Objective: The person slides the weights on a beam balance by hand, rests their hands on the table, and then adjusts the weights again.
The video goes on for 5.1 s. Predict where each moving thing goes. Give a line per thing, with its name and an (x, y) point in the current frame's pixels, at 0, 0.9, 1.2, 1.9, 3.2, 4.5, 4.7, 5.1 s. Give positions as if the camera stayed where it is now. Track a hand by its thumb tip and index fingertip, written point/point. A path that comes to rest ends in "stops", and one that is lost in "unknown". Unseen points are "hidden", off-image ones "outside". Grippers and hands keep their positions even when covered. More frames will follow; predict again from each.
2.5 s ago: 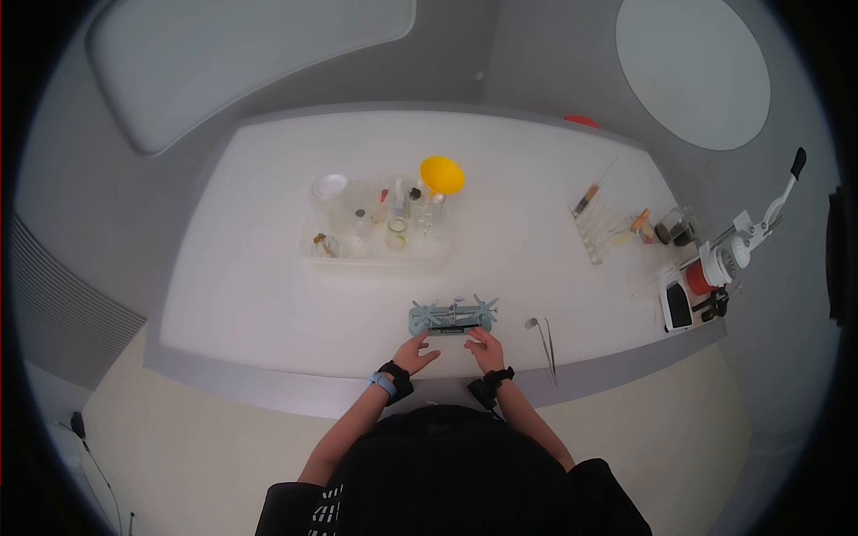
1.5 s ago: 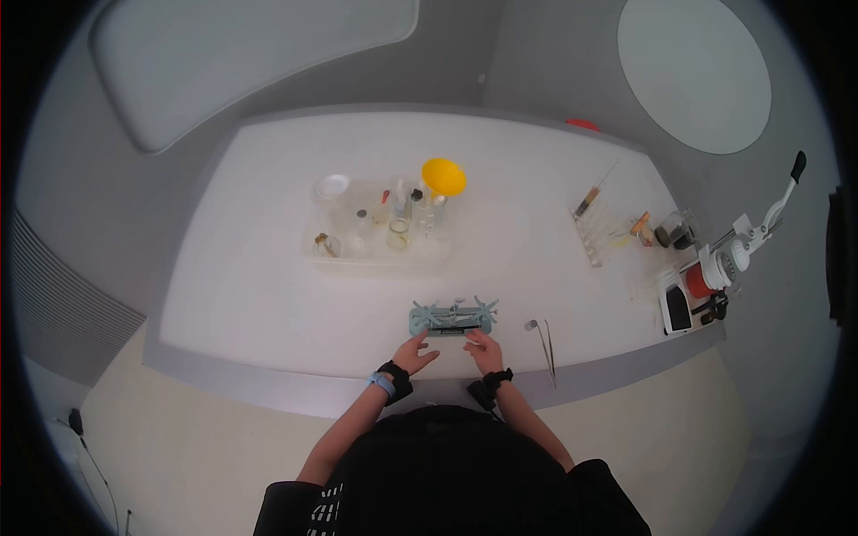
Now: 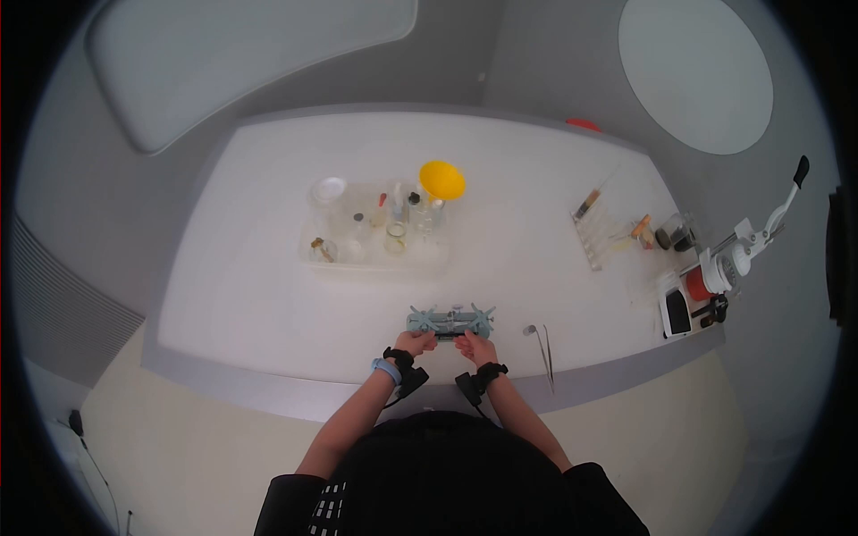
right hand: (468, 330)/(459, 338) (467, 330)/(460, 338) (467, 330)/(460, 338) (467, 330)/(460, 338) (470, 330)/(460, 337) (440, 329)/(436, 336) stops

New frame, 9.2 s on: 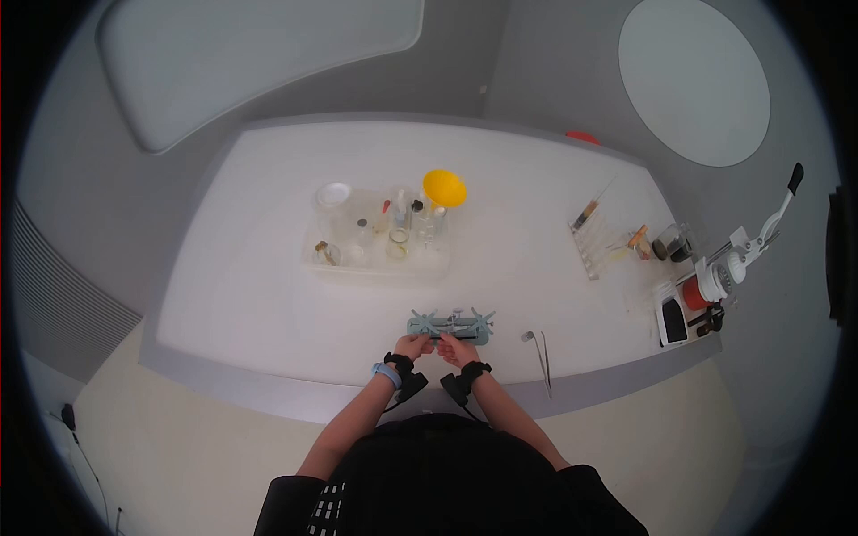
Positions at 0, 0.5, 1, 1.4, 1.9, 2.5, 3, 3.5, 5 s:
right hand: (443, 334)/(439, 343) (446, 335)/(442, 344) (488, 364)/(491, 361) (490, 371)/(494, 366) stops

